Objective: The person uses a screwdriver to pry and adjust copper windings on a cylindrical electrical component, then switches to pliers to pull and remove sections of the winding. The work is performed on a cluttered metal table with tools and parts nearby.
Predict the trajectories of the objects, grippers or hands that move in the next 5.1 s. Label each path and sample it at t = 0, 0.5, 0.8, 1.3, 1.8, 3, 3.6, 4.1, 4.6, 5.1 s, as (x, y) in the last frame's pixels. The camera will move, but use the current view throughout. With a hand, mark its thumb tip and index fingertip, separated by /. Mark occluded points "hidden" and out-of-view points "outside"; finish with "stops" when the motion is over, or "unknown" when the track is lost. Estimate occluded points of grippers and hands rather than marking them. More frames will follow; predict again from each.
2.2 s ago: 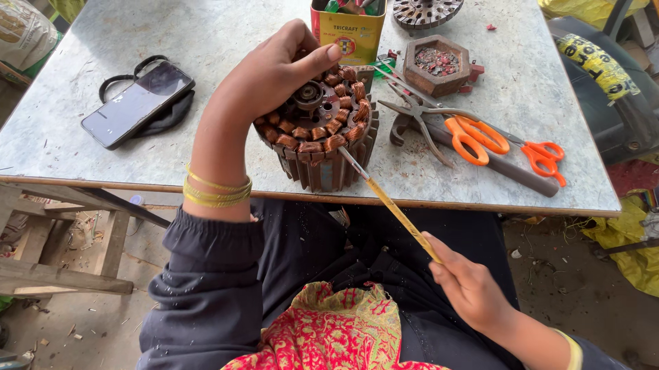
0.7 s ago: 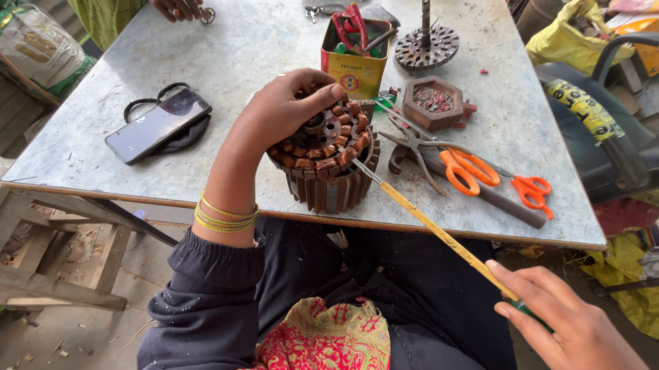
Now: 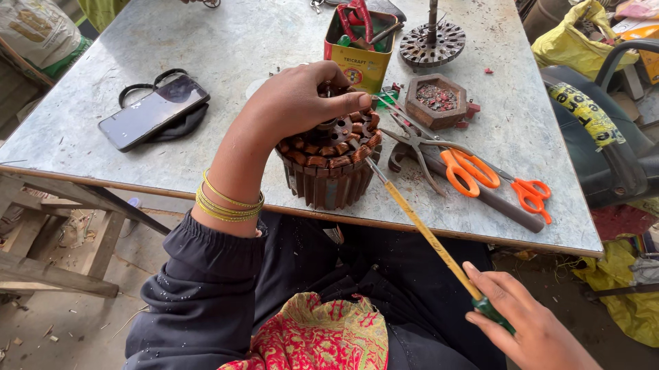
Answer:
long yellow screwdriver with green handle: (432, 241) (426, 223) (398, 231) (352, 234) (378, 234) (450, 238) (497, 250) (435, 246) (451, 242) (457, 252)
round stator with copper windings: (326, 124) (328, 130) (329, 130) (338, 134) (336, 137) (337, 129) (339, 129) (335, 130) (334, 134) (338, 130)
left hand: (370, 106)/(341, 91) (356, 82)/(346, 85) (352, 77)/(344, 86) (367, 87)/(359, 89) (375, 102)/(359, 96) (366, 89)/(346, 87) (371, 89)/(347, 88) (368, 91)/(343, 88) (356, 90)/(333, 90) (361, 90)/(334, 90)
right hand: (473, 318)/(471, 264) (462, 279)/(466, 245) (423, 283)/(408, 284) (334, 256)/(323, 267) (376, 273)/(374, 284) (500, 296)/(496, 262) (591, 335)/(581, 291) (475, 308)/(469, 269) (497, 301)/(488, 259) (522, 316)/(508, 275)

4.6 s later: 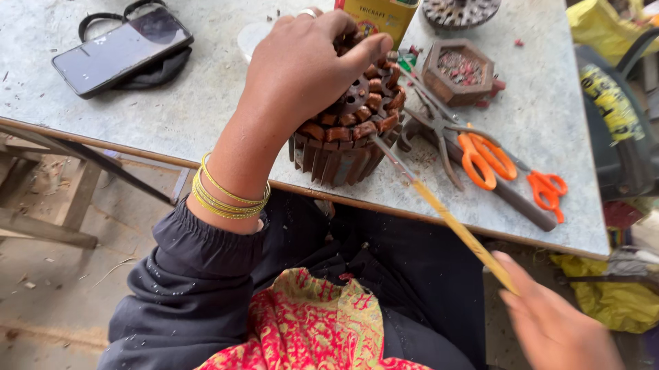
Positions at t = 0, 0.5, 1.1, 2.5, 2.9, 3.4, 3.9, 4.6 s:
long yellow screwdriver with green handle: (460, 232) (464, 242) (462, 234) (468, 236) (469, 239) (464, 231) (452, 224) (420, 217)
right hand: (502, 299)/(500, 256) (524, 316)/(517, 273) (512, 307)/(507, 265) (523, 312)/(517, 266) (523, 313)/(517, 267) (516, 307)/(511, 263) (493, 294)/(492, 249) (447, 268)/(436, 247)

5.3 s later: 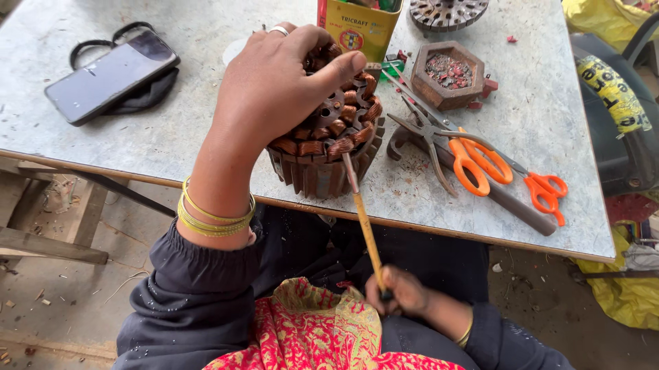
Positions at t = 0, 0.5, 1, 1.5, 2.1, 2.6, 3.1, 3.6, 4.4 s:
long yellow screwdriver with green handle: (369, 238) (408, 218) (448, 246) (449, 240) (485, 248) (456, 242) (414, 230) (357, 216) (401, 222)
round stator with copper windings: (322, 106) (318, 99) (331, 95) (333, 95) (336, 94) (339, 96) (334, 101) (333, 111) (316, 96)
left hand: (363, 65)/(324, 50) (355, 49)/(323, 47) (369, 40)/(309, 39) (370, 40)/(312, 41) (376, 49)/(314, 45) (378, 69)/(329, 49) (373, 66)/(320, 30) (371, 74)/(321, 47) (310, 171)/(265, 41)
right hand: (389, 269)/(380, 304) (441, 267)/(432, 283) (495, 319)/(493, 270) (500, 326)/(499, 269) (566, 354)/(551, 285) (515, 349)/(515, 280) (429, 276)/(427, 257) (342, 244)/(343, 256) (429, 277)/(424, 290)

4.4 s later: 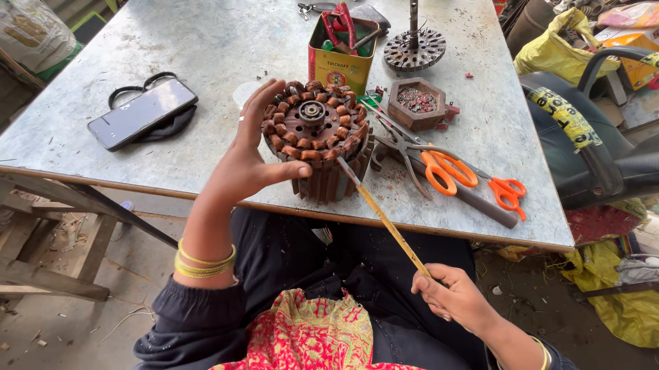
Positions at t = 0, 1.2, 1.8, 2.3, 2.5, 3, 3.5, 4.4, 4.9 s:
long yellow screwdriver with green handle: (393, 231) (425, 211) (450, 224) (452, 232) (460, 232) (474, 217) (418, 234) (435, 247) (445, 249)
round stator with copper windings: (314, 121) (327, 111) (334, 117) (335, 118) (337, 117) (334, 117) (336, 125) (338, 121) (334, 120)
left hand: (311, 177)/(277, 85) (352, 149)/(299, 99) (363, 86)/(341, 57) (368, 83)/(348, 83) (366, 78)/(343, 88) (367, 86)/(335, 94) (370, 93)/(335, 98) (363, 77)/(334, 89) (357, 94)/(344, 86)
right hand: (421, 279)/(418, 293) (447, 262)/(449, 269) (472, 272)/(480, 274) (494, 301)/(494, 265) (513, 307)/(509, 263) (546, 292)/(536, 248) (410, 270)/(410, 277) (452, 305)/(452, 281) (487, 325)/(483, 277)

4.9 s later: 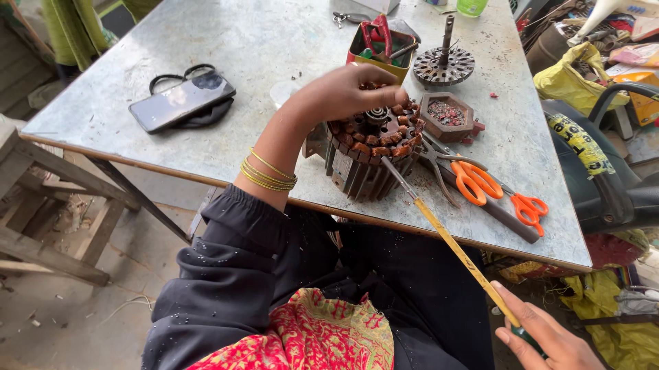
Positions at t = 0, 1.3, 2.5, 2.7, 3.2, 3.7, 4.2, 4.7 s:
long yellow screwdriver with green handle: (463, 258) (382, 229) (475, 236) (478, 233) (424, 229) (372, 228) (400, 233) (367, 223)
round stator with copper windings: (375, 122) (374, 118) (380, 111) (379, 112) (378, 110) (369, 117) (366, 112) (369, 118)
finned cylindrical motor housing: (366, 176) (361, 169) (368, 163) (366, 163) (366, 165) (358, 169) (357, 163) (361, 168)
left hand: (406, 99)/(386, 91) (395, 82)/(378, 81) (407, 86)/(359, 72) (408, 90)/(366, 74) (412, 98)/(403, 84) (396, 89)/(390, 85) (385, 78)/(376, 77) (382, 78)/(374, 75)
right hand: (501, 334)/(500, 287) (362, 262)/(360, 269) (517, 313)/(509, 257) (519, 311)/(515, 256) (425, 262)/(418, 265) (350, 257)/(348, 271) (395, 293)/(388, 278) (337, 270)/(336, 258)

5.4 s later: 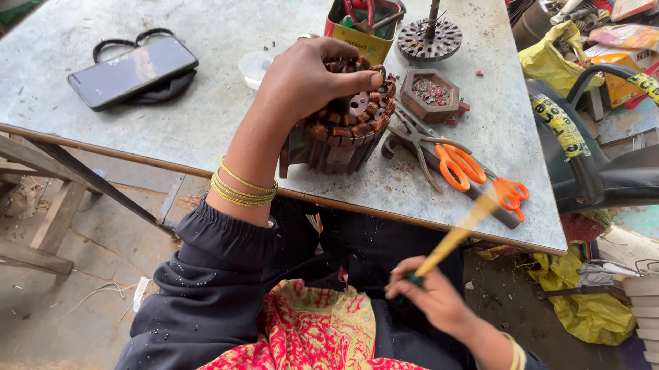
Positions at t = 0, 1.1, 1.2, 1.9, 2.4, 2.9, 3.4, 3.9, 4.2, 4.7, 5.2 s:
long yellow screwdriver with green handle: (455, 236) (461, 230) (462, 231) (506, 234) (524, 220) (419, 232) (362, 221) (442, 245) (439, 234) (456, 241) (465, 242)
left hand: (381, 87)/(350, 55) (380, 82)/(346, 54) (380, 82)/(347, 54) (381, 81)/(347, 55) (383, 81)/(347, 57) (381, 82)/(349, 61) (378, 78)/(348, 62) (377, 76)/(347, 60) (379, 73)/(346, 59) (378, 72)/(349, 58) (354, 52)/(350, 53)
right hand: (401, 287)/(398, 275) (517, 317)/(511, 271) (520, 317)/(513, 272) (613, 348)/(595, 282) (602, 350)/(592, 298) (444, 310)/(452, 270) (348, 268)/(358, 237) (460, 299)/(466, 267) (478, 311)/(477, 268) (508, 333)/(502, 284) (517, 342)/(517, 294)

